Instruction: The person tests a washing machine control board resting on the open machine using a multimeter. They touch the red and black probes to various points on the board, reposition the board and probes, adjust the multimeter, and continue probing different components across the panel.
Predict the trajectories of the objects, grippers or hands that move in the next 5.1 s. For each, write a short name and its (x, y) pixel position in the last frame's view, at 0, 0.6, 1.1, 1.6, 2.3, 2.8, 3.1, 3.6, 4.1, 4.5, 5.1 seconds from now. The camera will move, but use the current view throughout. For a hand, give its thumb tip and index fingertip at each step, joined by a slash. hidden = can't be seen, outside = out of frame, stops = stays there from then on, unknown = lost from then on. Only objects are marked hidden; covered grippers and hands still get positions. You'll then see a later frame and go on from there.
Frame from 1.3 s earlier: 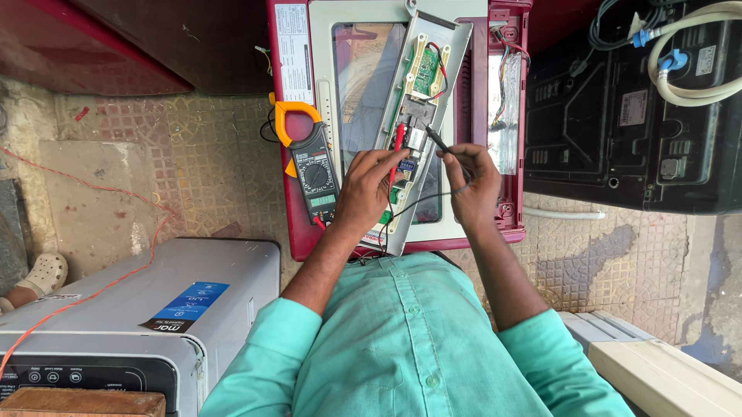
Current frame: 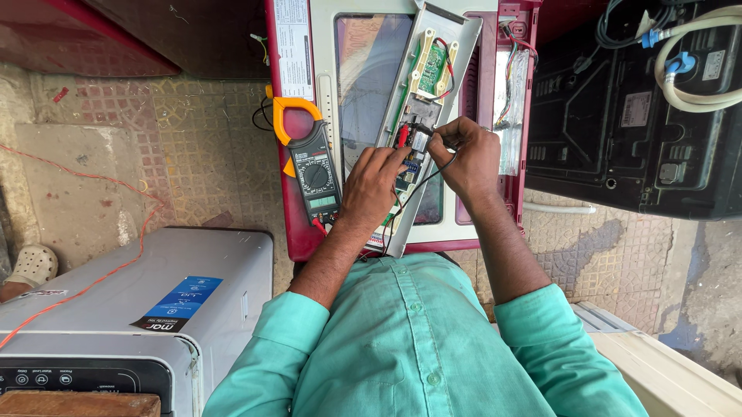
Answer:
red multimeter probe: (401, 141) (403, 139) (403, 139) (402, 139) (391, 195) (378, 213) (390, 223) (389, 253) (366, 297) (350, 289) (401, 215)
black multimeter probe: (431, 134) (430, 132) (430, 131) (429, 131) (476, 195) (447, 210) (422, 227) (424, 244) (456, 252) (495, 226) (460, 167)
left hand: (406, 164)/(410, 143) (408, 164)/(411, 143) (401, 166)/(410, 141) (402, 168)/(411, 141) (390, 219)/(398, 197) (371, 236)/(382, 220) (396, 259)/(394, 235) (391, 276)/(394, 257) (373, 302)/(366, 291) (369, 298)/(356, 288) (418, 226)/(406, 220)
right hand: (434, 137)/(440, 138) (433, 135)/(441, 136) (433, 134)/(440, 136) (433, 136)/(440, 136) (467, 199)/(472, 194) (444, 229)/(437, 214) (429, 250)/(414, 231) (426, 268)/(414, 252) (446, 269)/(449, 243) (504, 249)/(496, 215) (485, 156)/(461, 164)

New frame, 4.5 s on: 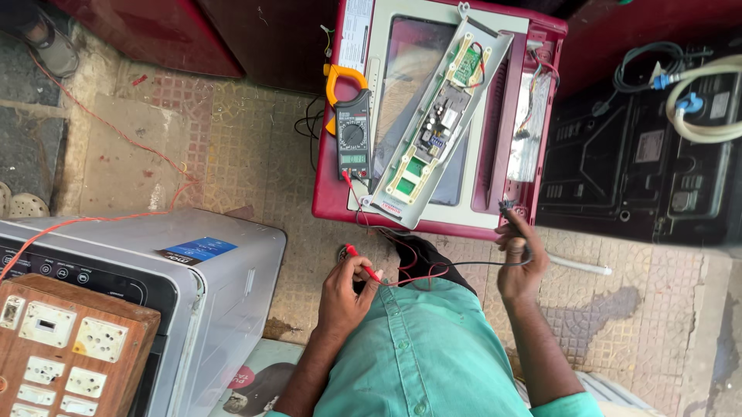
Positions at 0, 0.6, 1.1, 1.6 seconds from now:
red multimeter probe: (363, 263) (423, 197) (424, 183) (422, 183)
black multimeter probe: (509, 219) (482, 167) (459, 164) (449, 165)
left hand: (380, 274)/(369, 263) (437, 209)/(426, 202) (436, 200)/(430, 189) (438, 201)/(428, 188)
right hand: (516, 238)/(511, 212) (506, 157)/(483, 166) (475, 156)/(458, 162) (462, 159)/(447, 164)

